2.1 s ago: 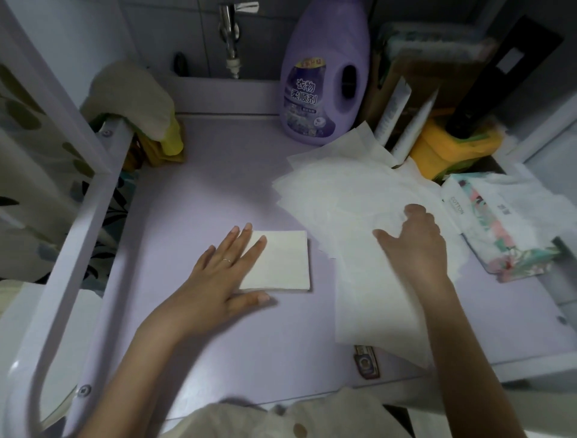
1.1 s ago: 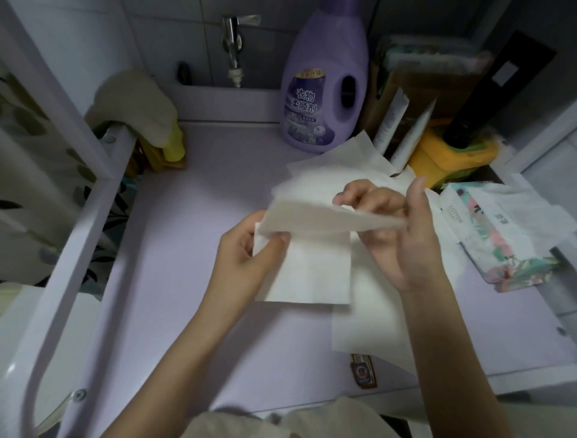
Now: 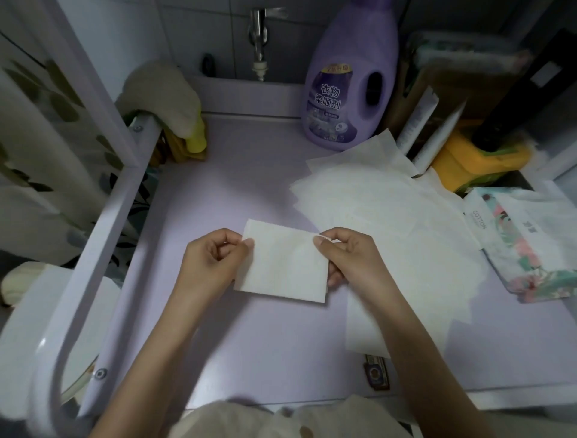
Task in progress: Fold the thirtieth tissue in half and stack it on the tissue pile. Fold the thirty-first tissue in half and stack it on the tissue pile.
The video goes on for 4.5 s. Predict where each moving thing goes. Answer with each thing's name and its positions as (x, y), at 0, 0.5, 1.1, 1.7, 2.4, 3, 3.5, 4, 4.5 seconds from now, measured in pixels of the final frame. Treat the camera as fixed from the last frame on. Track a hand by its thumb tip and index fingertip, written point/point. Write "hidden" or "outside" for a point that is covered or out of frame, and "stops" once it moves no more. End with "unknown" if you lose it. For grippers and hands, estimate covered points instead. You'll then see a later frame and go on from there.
white tissue: hidden hidden hidden hidden (397, 286) (398, 295) (385, 256) (413, 238) (422, 224)
left hand: (246, 239)/(248, 250) (248, 225)/(257, 237) (246, 248)/(245, 242) (245, 249)/(246, 246) (265, 248)/(269, 229) (271, 239)/(253, 200) (357, 267)/(339, 202) (388, 238)/(394, 217) (376, 215)/(375, 215)
right hand: (316, 238)/(312, 247) (306, 250)/(298, 234) (318, 239)/(325, 256) (319, 246)/(329, 263) (310, 246)/(325, 227) (387, 252)/(394, 247) (390, 206)/(393, 203) (450, 197)/(442, 186) (455, 200)/(447, 185)

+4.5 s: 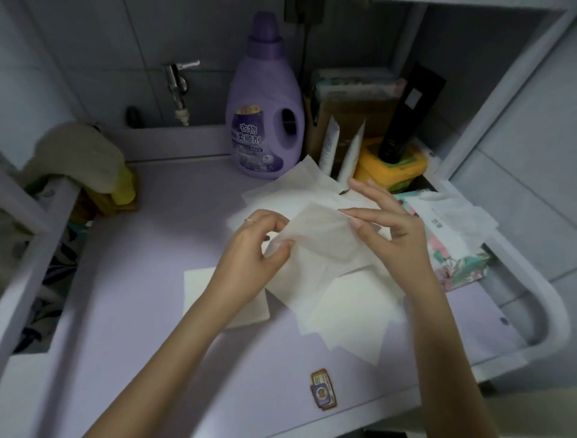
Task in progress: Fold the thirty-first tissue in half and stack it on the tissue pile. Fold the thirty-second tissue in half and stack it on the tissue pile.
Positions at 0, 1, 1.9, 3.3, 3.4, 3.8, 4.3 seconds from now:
white tissue: (317, 246) (226, 283) (222, 300) (235, 300) stops
white tissue: hidden (289, 298) (289, 298) (289, 298) (289, 298) (289, 292) (242, 330)
left hand: (291, 241)/(289, 242) (172, 267)/(200, 247) (189, 282)/(180, 270) (228, 323)/(240, 276) (227, 322)/(239, 275) (227, 327)/(241, 277) (183, 299)/(208, 263)
right hand: (349, 217)/(340, 206) (270, 232)/(266, 240) (252, 261)/(251, 267) (308, 242)/(309, 242) (317, 250)/(330, 241) (301, 277)/(311, 268) (278, 267)/(275, 258)

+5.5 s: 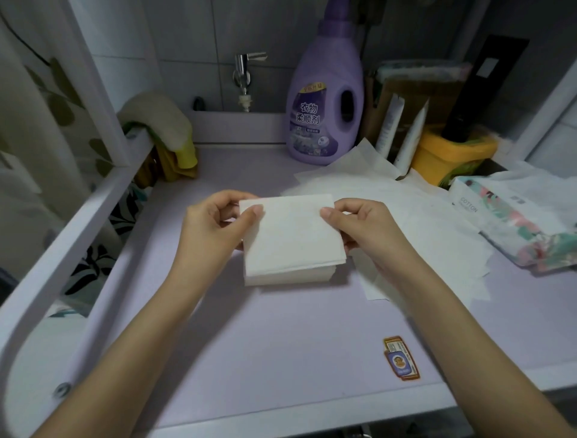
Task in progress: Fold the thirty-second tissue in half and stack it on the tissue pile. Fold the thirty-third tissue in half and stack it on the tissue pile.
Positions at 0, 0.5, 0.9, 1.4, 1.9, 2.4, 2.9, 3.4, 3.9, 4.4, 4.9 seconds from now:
white tissue: (291, 233) (289, 246) (288, 246) (287, 245) (288, 246) (298, 244) (298, 244) (298, 244) hidden hidden hidden
white tissue: hidden hidden hidden hidden hidden (411, 256) (410, 264) (344, 233) (290, 226) (301, 227) (288, 240)
left hand: (258, 207)/(260, 203) (258, 233)/(247, 217) (254, 236)/(244, 219) (255, 235)/(245, 219) (252, 238)/(241, 219) (295, 268)/(305, 229) (311, 260)/(316, 235) (355, 247)/(349, 198) (255, 219)/(289, 210) (233, 181)/(232, 163) (256, 225)/(246, 223)
right hand: (319, 208)/(327, 226) (311, 223)/(327, 242) (309, 227)/(324, 241) (310, 227)/(324, 241) (309, 229)/(324, 241) (366, 211)/(372, 199) (435, 214)/(423, 212) (350, 169)/(342, 165) (328, 188)/(317, 180) (329, 192)/(326, 197) (313, 213)/(317, 218)

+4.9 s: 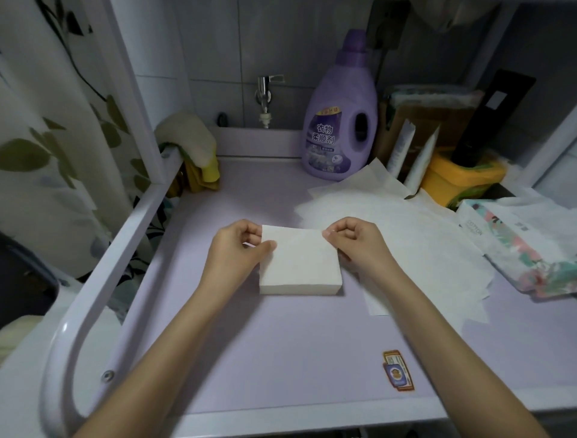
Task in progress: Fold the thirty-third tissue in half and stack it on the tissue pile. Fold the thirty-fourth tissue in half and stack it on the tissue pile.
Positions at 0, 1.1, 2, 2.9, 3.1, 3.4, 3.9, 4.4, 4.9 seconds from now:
white tissue: hidden hidden hidden (384, 248) (384, 248) (384, 248) (333, 235) (310, 255) (301, 269)
left hand: (272, 242)/(263, 239) (280, 254)/(268, 225) (290, 260)/(292, 232) (302, 268)/(305, 240) (300, 267)/(305, 244) (301, 270)/(307, 253) (307, 265)/(302, 226) (274, 248)/(275, 223) (276, 251)/(292, 247)
right hand: (324, 232)/(327, 237) (320, 238)/(323, 239) (333, 226)/(328, 216) (402, 250)/(404, 232) (404, 246)/(404, 232) (410, 236)/(407, 216) (354, 235)/(349, 187) (341, 249)/(333, 240) (342, 233)/(328, 226)

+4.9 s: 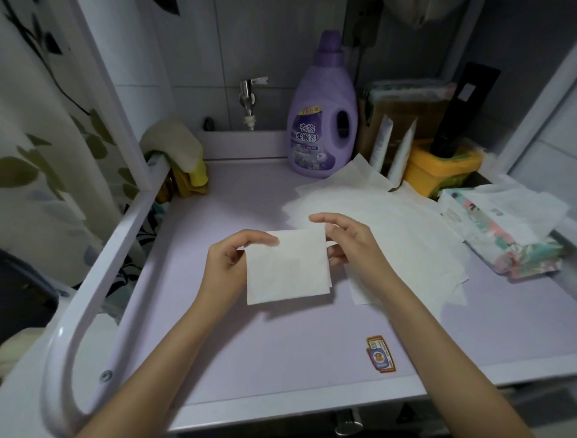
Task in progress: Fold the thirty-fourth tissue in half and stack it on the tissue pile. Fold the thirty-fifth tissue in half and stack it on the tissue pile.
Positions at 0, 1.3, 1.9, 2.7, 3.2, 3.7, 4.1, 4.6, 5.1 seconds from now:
white tissue: (288, 265) (286, 251) (286, 254) (296, 248) stops
white tissue: hidden hidden hidden (387, 254) (387, 254) (401, 244) (401, 210) (368, 190) (333, 201)
left hand: (261, 249)/(275, 245) (253, 246)/(247, 251) (258, 253)/(246, 253) (252, 238)/(238, 218) (291, 251)/(274, 213) (313, 237)/(313, 207) (362, 221)/(354, 207) (331, 197)/(336, 181) (288, 176)/(298, 177)
right hand: (323, 228)/(309, 222) (309, 241)/(323, 260) (307, 247)/(319, 254) (357, 234)/(385, 204) (400, 230)/(415, 227) (411, 215)/(417, 218) (421, 168)/(409, 166) (384, 181)/(374, 163) (348, 182)/(339, 181)

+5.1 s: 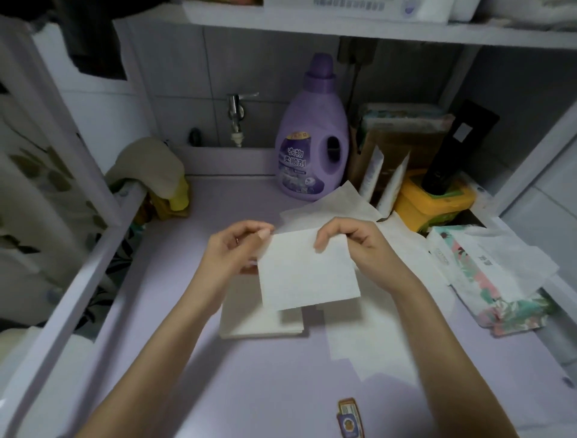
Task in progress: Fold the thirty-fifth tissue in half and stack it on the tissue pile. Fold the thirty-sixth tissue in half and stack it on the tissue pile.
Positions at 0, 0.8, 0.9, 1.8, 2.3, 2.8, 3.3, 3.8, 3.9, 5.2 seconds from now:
white tissue: (307, 269) (259, 305) (258, 305) (258, 304) (258, 306) (276, 306) (276, 306) (276, 306) (276, 306) hidden
white tissue: hidden hidden hidden hidden hidden hidden (352, 274) (352, 274) (352, 270) (286, 300)
left hand: (264, 227)/(274, 229) (239, 284)/(235, 271) (235, 283)/(230, 269) (235, 280)/(231, 269) (236, 281)/(230, 268) (227, 280)/(227, 274) (241, 263)/(224, 239) (276, 266)/(272, 245) (280, 268)/(278, 249) (264, 270)/(276, 264)
right hand: (327, 238)/(315, 245) (281, 280)/(309, 301) (281, 283)/(308, 300) (284, 285)/(303, 299) (284, 286)/(303, 299) (285, 278)/(290, 273) (357, 272)/(387, 256) (369, 256)/(375, 247) (374, 255)/(380, 248) (313, 260)/(308, 255)

